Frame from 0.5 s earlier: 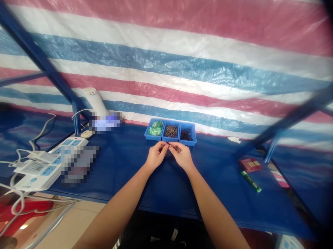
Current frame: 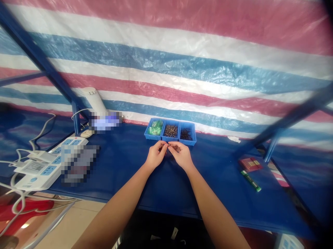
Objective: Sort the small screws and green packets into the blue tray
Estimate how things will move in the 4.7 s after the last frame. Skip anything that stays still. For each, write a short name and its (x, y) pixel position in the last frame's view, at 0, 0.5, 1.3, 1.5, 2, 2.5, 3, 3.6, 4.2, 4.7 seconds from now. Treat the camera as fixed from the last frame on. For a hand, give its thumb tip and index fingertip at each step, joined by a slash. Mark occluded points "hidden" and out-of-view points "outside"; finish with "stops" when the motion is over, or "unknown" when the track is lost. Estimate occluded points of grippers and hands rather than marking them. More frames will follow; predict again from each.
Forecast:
left hand: (168, 145)/(168, 147) (167, 146)/(168, 147) (167, 145)/(167, 149) (168, 146)/(168, 146) (168, 147)/(168, 145) (167, 147)/(168, 148) (168, 146)/(166, 155) (167, 146)/(165, 155) (168, 146)/(168, 144) (168, 146)/(169, 147)
right hand: (169, 147)/(168, 144) (169, 147)/(168, 144) (169, 147)/(168, 144) (171, 146)/(169, 144) (171, 147)/(169, 143) (170, 147)/(169, 144) (171, 146)/(171, 144) (171, 155)/(171, 153) (172, 147)/(169, 147) (173, 145)/(171, 143)

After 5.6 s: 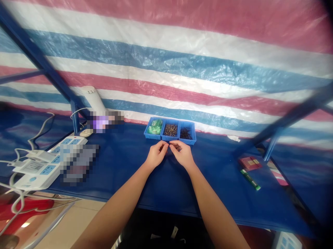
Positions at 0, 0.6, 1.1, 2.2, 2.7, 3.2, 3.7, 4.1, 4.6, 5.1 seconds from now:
small black screw: (169, 143) (169, 143) (168, 144) (168, 143) (168, 143) (168, 143) (168, 143) (169, 142) (175, 142) (178, 139)
right hand: (172, 146)/(169, 143) (171, 146)/(168, 146) (170, 147)/(167, 146) (170, 146)/(168, 145) (170, 147)/(168, 146) (170, 146)/(168, 144) (170, 146)/(169, 144) (171, 145)/(170, 142) (176, 142)/(175, 141) (180, 140)/(179, 138)

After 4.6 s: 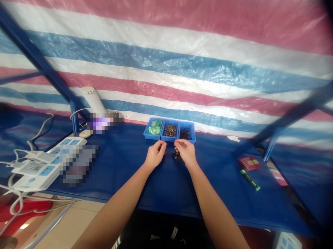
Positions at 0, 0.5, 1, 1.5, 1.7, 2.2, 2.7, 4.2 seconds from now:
small black screw: hidden hidden hidden (174, 151) (171, 147) (169, 144) stops
right hand: (175, 142)/(175, 141) (180, 140)/(179, 138) (176, 154)/(174, 155) (178, 151)/(175, 152) (174, 149)/(171, 148) (171, 146)/(169, 145) stops

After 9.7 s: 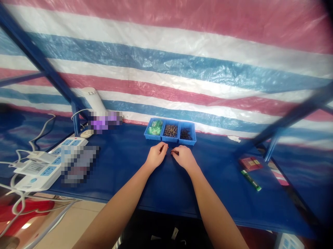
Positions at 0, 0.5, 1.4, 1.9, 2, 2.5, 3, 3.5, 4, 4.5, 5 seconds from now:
small black screw: hidden (171, 151) (169, 144) stops
right hand: (173, 152)/(171, 152) (172, 152)/(171, 154) (171, 146)/(170, 146) stops

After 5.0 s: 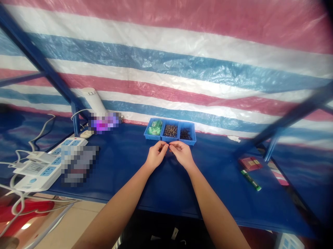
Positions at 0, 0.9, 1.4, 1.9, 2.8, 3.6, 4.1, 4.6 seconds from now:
small black screw: (169, 144) (169, 143) (169, 143) (169, 143) (170, 143) (177, 142) (178, 140) hidden
right hand: (170, 146)/(170, 144) (172, 146)/(170, 144) (172, 146)/(169, 145) (173, 146)/(170, 144) (173, 146)/(169, 145) (177, 142)/(177, 141) (181, 141)/(178, 139) (173, 153)/(170, 153)

